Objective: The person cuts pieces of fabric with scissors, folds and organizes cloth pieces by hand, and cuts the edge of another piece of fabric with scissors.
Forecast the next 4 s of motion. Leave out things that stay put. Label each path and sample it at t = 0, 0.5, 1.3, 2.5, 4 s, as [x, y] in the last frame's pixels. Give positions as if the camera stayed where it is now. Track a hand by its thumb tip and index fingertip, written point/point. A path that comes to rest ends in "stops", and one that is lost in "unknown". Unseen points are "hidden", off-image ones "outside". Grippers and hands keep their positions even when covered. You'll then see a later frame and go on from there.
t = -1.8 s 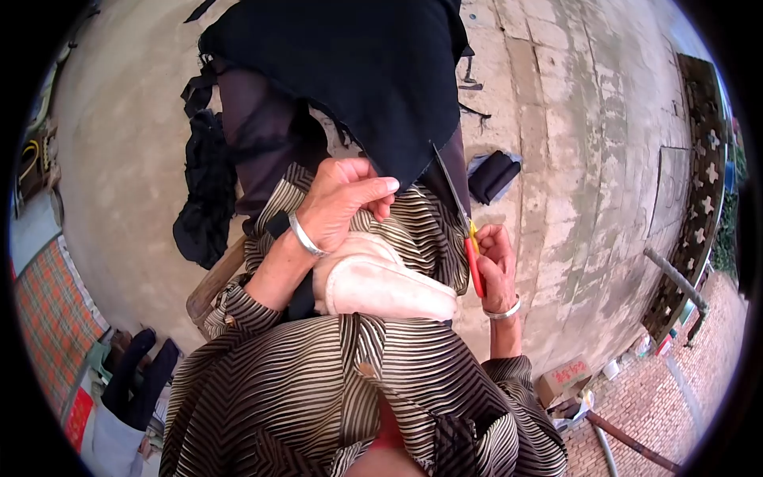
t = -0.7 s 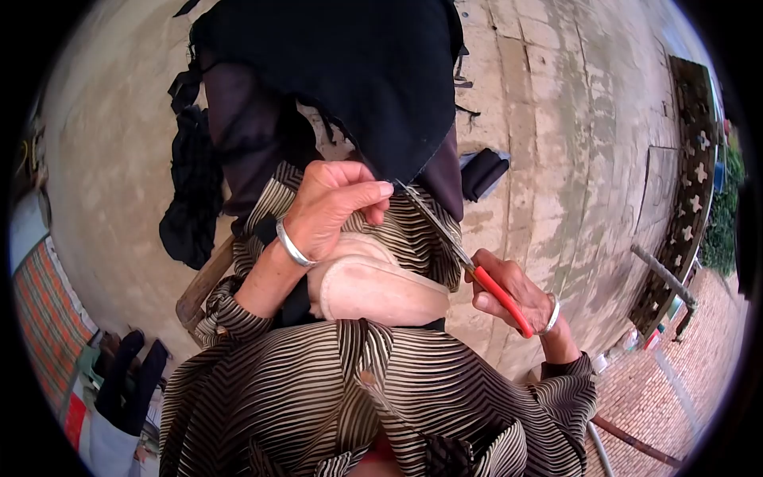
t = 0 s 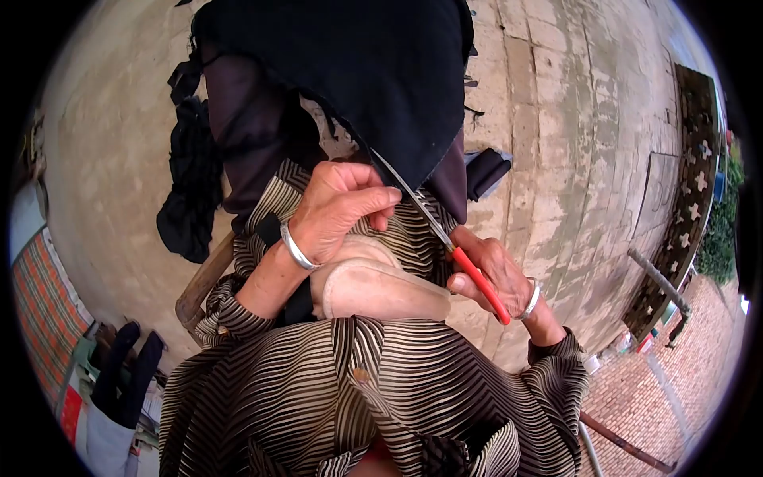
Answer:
red and yellow handled scissors: [449, 244] [446, 241] [439, 232] [434, 231] [442, 232]
left hand: [395, 191]/[392, 202] [394, 191]/[390, 202] [396, 197]/[394, 207] [361, 137]/[301, 82] [352, 139]/[356, 119]
right hand: [440, 284]/[464, 263] [439, 285]/[463, 264] [435, 275]/[456, 256] [423, 264]/[456, 250] [430, 275]/[463, 252]

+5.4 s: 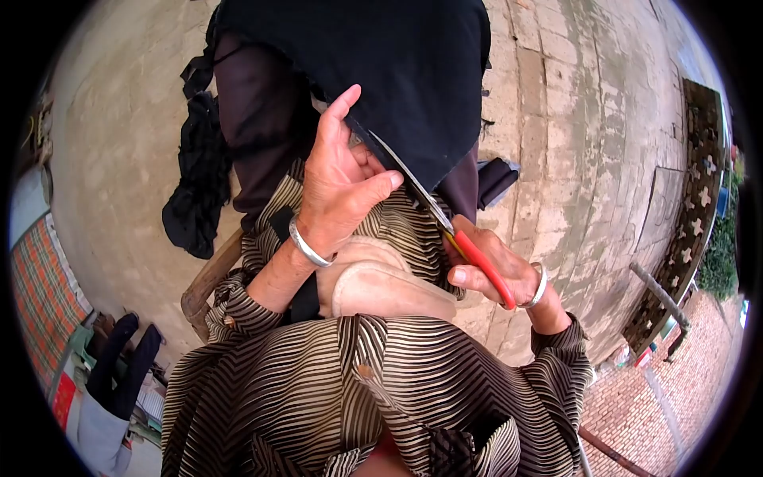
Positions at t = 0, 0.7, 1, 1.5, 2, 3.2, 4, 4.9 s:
red and yellow handled scissors: [448, 227] [447, 227] [444, 217] [439, 214] [443, 209] [439, 203] [433, 194] [427, 188]
left hand: [401, 175]/[360, 87] [403, 175]/[356, 81] [403, 178]/[354, 80] [401, 177]/[343, 77] [406, 185]/[334, 77] [381, 147]/[333, 68] [378, 152]/[311, 60] [364, 122]/[336, 61]
right hand: [442, 278]/[459, 255] [440, 278]/[460, 256] [432, 270]/[451, 246] [428, 264]/[455, 243] [435, 251]/[447, 228] [428, 268]/[445, 231] [419, 254]/[440, 219] [407, 212]/[447, 223]

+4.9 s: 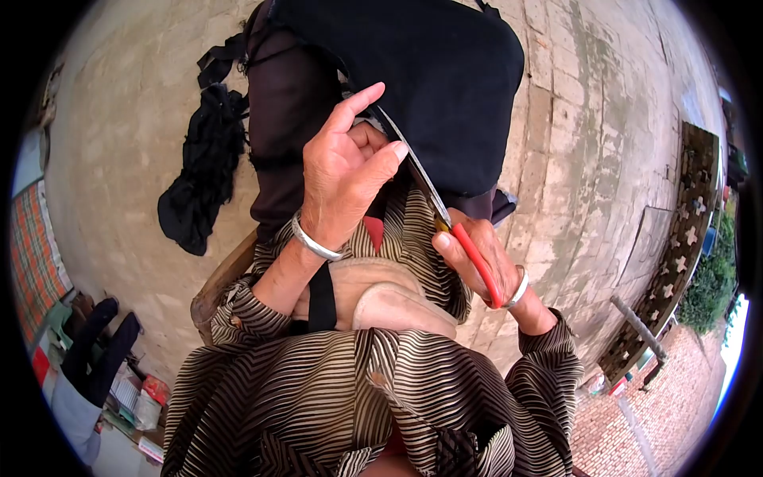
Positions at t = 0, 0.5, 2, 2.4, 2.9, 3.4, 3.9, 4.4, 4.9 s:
red and yellow handled scissors: [445, 216] [445, 219] [435, 197] [433, 191] [430, 189] [432, 186] [434, 197] stops
large black fabric piece: [429, 81] [429, 83] [427, 77] [428, 75] [426, 72] [422, 61] [435, 70] [433, 67] [430, 65]
left hand: [402, 150]/[382, 85] [399, 155]/[377, 84] [399, 160]/[345, 70] [403, 160]/[346, 68] [400, 157]/[337, 72] [369, 107]/[352, 50] [362, 93]/[367, 62] [395, 138]/[371, 67] [390, 138]/[366, 63]
right hand: [428, 236]/[457, 248] [426, 257]/[458, 249] [419, 224]/[444, 230] [420, 240]/[438, 231] [416, 209]/[442, 231] [420, 214]/[456, 226] [423, 217]/[449, 241] [414, 230]/[453, 230] [418, 254]/[438, 233]

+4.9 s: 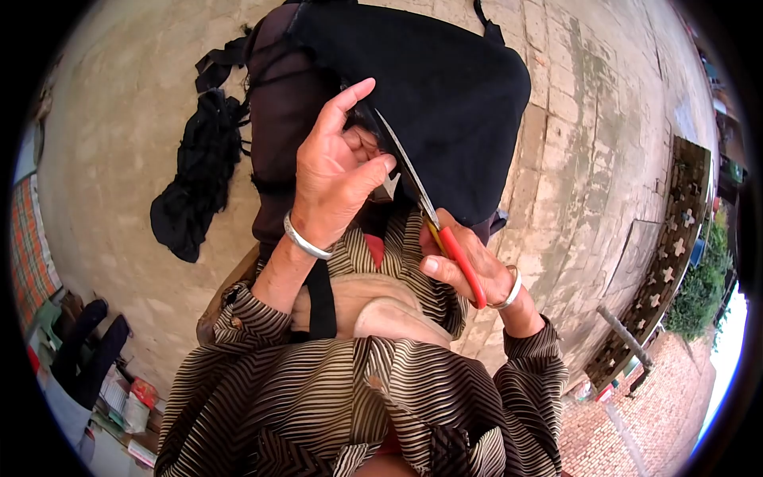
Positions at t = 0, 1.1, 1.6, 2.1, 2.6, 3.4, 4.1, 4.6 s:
red and yellow handled scissors: [433, 215] [424, 195] [426, 194] [419, 181] [418, 181] [419, 172] [408, 171] [431, 168]
left hand: [395, 161]/[375, 86] [395, 163]/[357, 73] [394, 163]/[351, 74] [384, 162]/[335, 69] [389, 163]/[337, 74] [334, 117]/[307, 53] [342, 4]/[336, 2] outside
right hand: [417, 270]/[434, 249] [412, 240]/[423, 229] [410, 216]/[436, 233] [406, 222]/[421, 219] [405, 225]/[432, 223] [405, 191]/[438, 213] [405, 194]/[415, 216] [430, 201]/[426, 220]

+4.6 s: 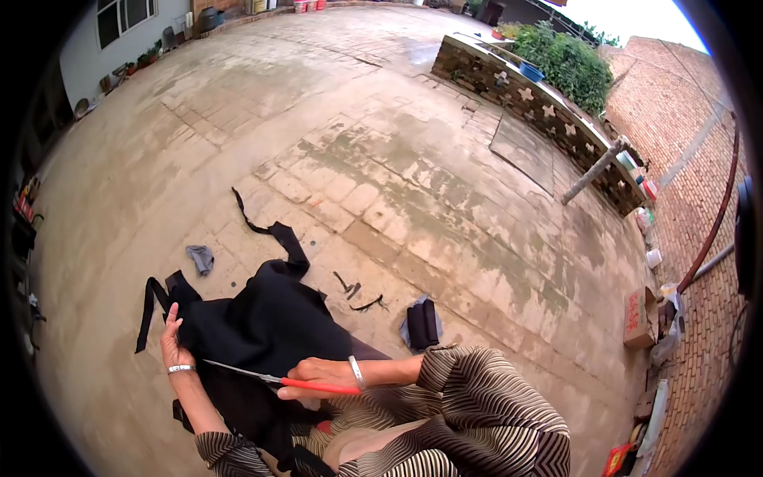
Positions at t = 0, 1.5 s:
red and yellow handled scissors: [274, 380] [318, 386]
large black fabric piece: [272, 324] [232, 360]
left hand: [180, 320]/[177, 303] [267, 394]/[270, 388]
right hand: [280, 394]/[313, 395] [323, 405]/[340, 380]

